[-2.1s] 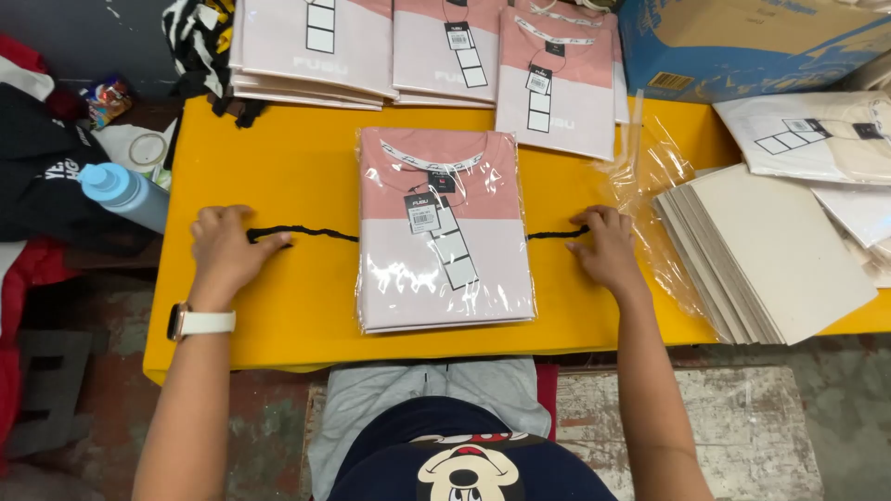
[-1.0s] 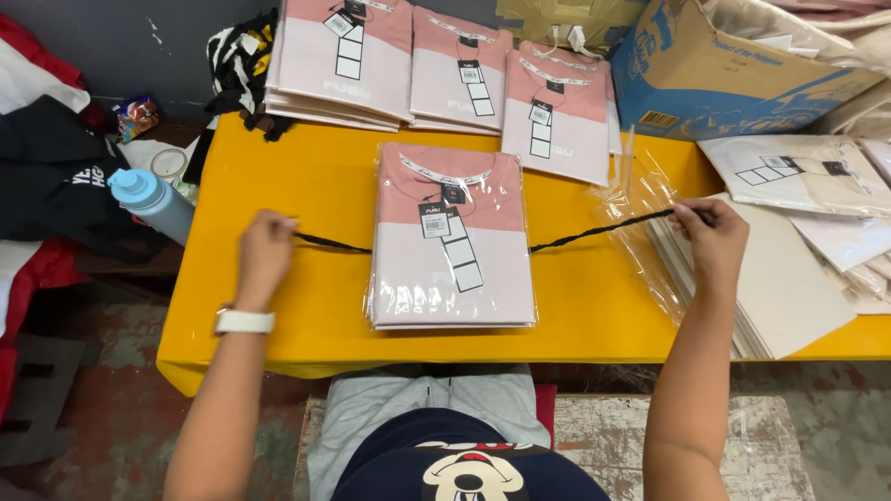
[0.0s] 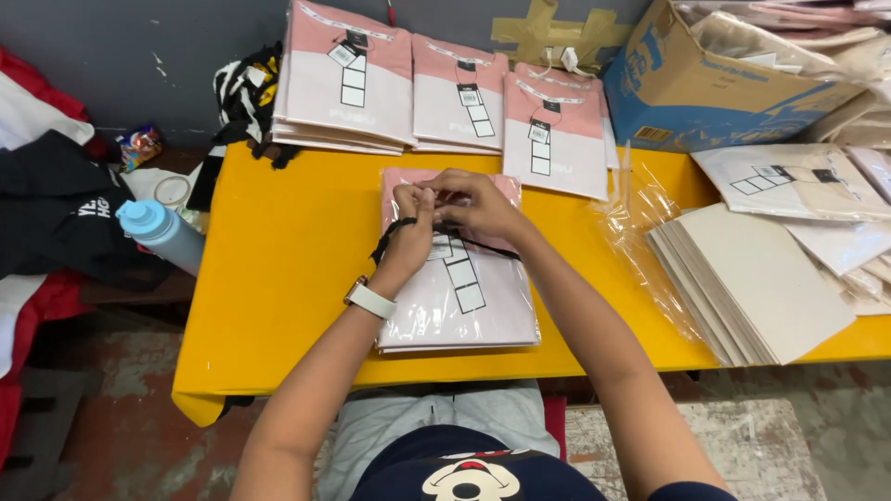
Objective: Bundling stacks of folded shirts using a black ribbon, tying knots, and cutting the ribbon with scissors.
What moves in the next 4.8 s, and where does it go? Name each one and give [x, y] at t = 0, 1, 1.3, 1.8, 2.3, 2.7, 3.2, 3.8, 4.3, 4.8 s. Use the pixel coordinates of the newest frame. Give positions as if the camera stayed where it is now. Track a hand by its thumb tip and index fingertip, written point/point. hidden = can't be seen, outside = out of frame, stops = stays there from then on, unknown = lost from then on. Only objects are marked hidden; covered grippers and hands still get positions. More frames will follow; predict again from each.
stack of bagged pink and white shirts: [458, 262] [458, 262] [449, 254] [431, 246] [455, 251] [480, 265] [466, 266] [467, 268] [485, 276] [498, 281]
black ribbon: [476, 244] [437, 269] [431, 232] [469, 229] [484, 242] [521, 251] [526, 235] [517, 226] [537, 261] [517, 290]
left hand: [423, 187]/[425, 196] [425, 234]/[437, 226] [375, 235]/[373, 242] [473, 212]/[461, 227] [473, 217]/[464, 248] [535, 245]/[514, 259] [524, 252]/[510, 262] [519, 230]/[502, 253] [547, 246]/[521, 263] [559, 272]/[537, 285]
right hand: [429, 219]/[422, 192] [435, 224]/[420, 224] [475, 210]/[471, 207] [556, 201]/[552, 217] [557, 209]/[556, 227] [610, 184]/[593, 206] [473, 191]/[477, 128] [472, 162]/[465, 113] [593, 251]/[585, 259] [567, 235]/[550, 266]

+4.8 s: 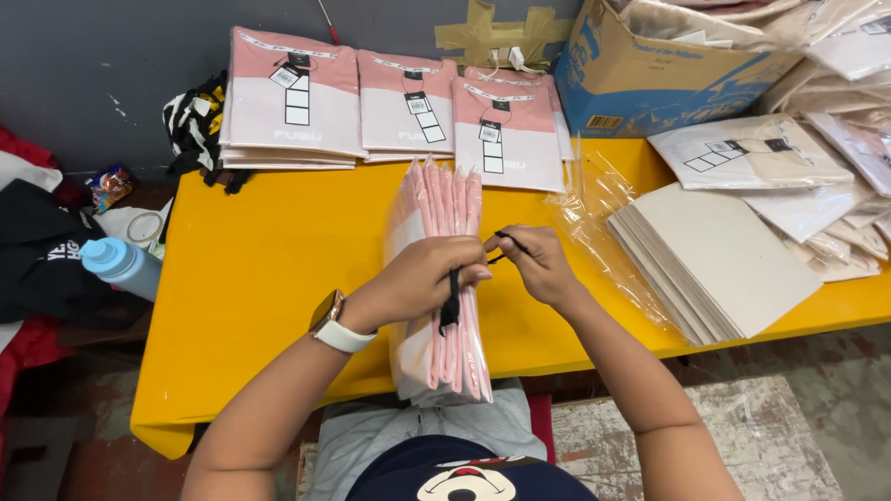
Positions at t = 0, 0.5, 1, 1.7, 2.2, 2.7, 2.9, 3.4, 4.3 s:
stack of bagged pink and white shirts: [439, 283] [439, 285] [456, 293] [444, 278] [432, 252] [432, 247] [429, 288] [408, 292] [434, 291]
black ribbon: [454, 289] [469, 281] [495, 309] [446, 273] [422, 273] [424, 254] [435, 282] [397, 286] [447, 268]
left hand: [489, 267]/[472, 283] [492, 271]/[465, 283] [515, 280]/[499, 292] [469, 257]/[486, 248] [419, 250]/[423, 268] [441, 234]/[450, 210] [445, 257]/[472, 234] [355, 253]/[343, 285] [444, 272]/[436, 269]
right hand: [499, 230]/[490, 263] [611, 184]/[594, 181] [508, 306]/[500, 290] [523, 208]/[517, 245] [503, 220]/[510, 241] [497, 239]/[491, 250] [481, 237]/[482, 268] [458, 258]/[473, 292] [440, 239]/[476, 273]

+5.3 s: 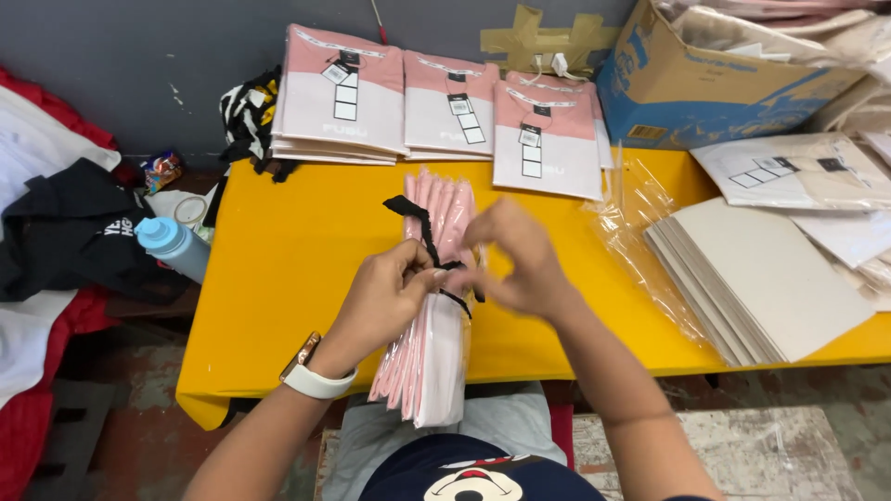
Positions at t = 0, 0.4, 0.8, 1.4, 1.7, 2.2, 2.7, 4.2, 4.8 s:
stack of bagged pink and white shirts: [430, 298] [434, 297] [438, 296] [446, 295] [452, 295] [448, 289] [429, 294] [430, 287] [426, 275]
black ribbon: [443, 264] [438, 252] [443, 251] [455, 276] [460, 282] [454, 276] [424, 285] stops
left hand: [434, 274]/[434, 275] [441, 275]/[440, 278] [453, 276]/[447, 278] [450, 286]/[443, 268] [444, 293]/[456, 286] [455, 291]/[448, 281] [400, 298]/[391, 286] [406, 269]/[417, 226] [410, 256]/[413, 219]
right hand: [447, 292]/[457, 248] [446, 282]/[446, 271] [458, 280]/[454, 268] [465, 273]/[463, 271] [468, 283]/[465, 286] [463, 274]/[455, 278] [441, 265]/[442, 268] [438, 271]/[441, 232] [470, 238]/[464, 206]

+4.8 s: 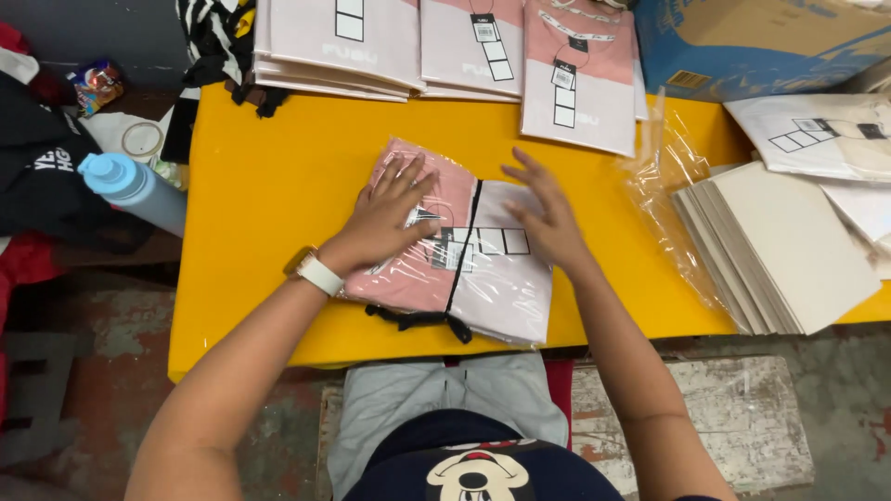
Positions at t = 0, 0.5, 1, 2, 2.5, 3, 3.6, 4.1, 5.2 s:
stack of bagged pink and white shirts: [452, 245] [450, 243] [452, 245] [467, 258] [463, 251] [443, 243] [524, 125] [497, 212] [121, 294]
black ribbon: [462, 259] [468, 262] [465, 237] [436, 300] [431, 251] [450, 232] [515, 249] [515, 242] [65, 288]
left hand: [438, 224]/[438, 178] [459, 293]/[447, 284] [438, 286]/[436, 283] [462, 177]/[446, 141] [449, 189]/[441, 159] [335, 178]/[323, 211] [493, 254]/[438, 186] [470, 257]/[409, 194] [113, 390]/[88, 343]
right hand: [506, 205]/[502, 169] [480, 330]/[485, 296] [465, 336]/[475, 242] [456, 259]/[444, 259] [452, 223]/[453, 222] [481, 134]/[479, 159] [532, 188]/[540, 156] [556, 198]/[563, 162] [439, 236]/[419, 221]

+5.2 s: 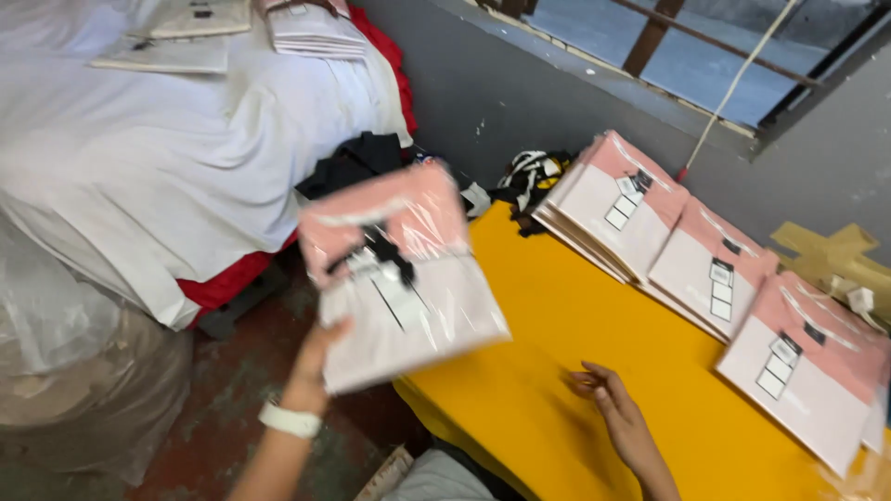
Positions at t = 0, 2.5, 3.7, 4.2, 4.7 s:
black ribbon: hidden [659, 330] [721, 468] stops
left hand: [352, 321]/[352, 288] [672, 138]/[667, 130] unknown
right hand: [598, 388]/[585, 367] [618, 427]/[587, 418] outside outside outside

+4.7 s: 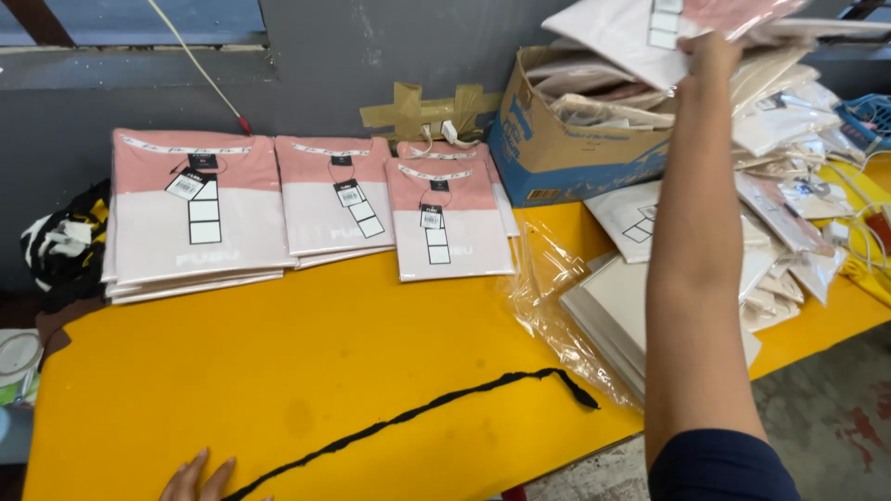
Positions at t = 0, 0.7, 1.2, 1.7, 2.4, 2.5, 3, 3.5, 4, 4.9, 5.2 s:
bunch of bagged pink and white shirts: [668, 28] [475, 281] [422, 226] [425, 212] stops
small bunch of bagged pink and white shirts: hidden hidden [644, 85] [651, 64] [692, 66] [702, 181] [671, 251] [607, 260] stops
single bagged pink and white shirt: hidden hidden hidden hidden [715, 30] [719, 129] [583, 269] [466, 352] [407, 449] [385, 460] [385, 457]
left hand: [251, 495]/[230, 458] [293, 464]/[282, 421] [414, 268]/[398, 263] [424, 299]/[395, 273] [421, 302]/[390, 276] [420, 302]/[390, 275] [361, 353]/[352, 330] [269, 496]/[281, 452] outside/[288, 469] [379, 465]/[367, 416] [380, 463]/[368, 415]
right hand: [680, 46]/[710, 33] [510, 316]/[512, 303] [508, 248]/[496, 242] [618, 82]/[598, 52] [797, 43]/[771, 25] [796, 105]/[788, 110] [639, 315]/[618, 272] [565, 352]/[550, 353] [468, 443]/[466, 404] [385, 443]/[367, 401] [387, 443]/[369, 402]

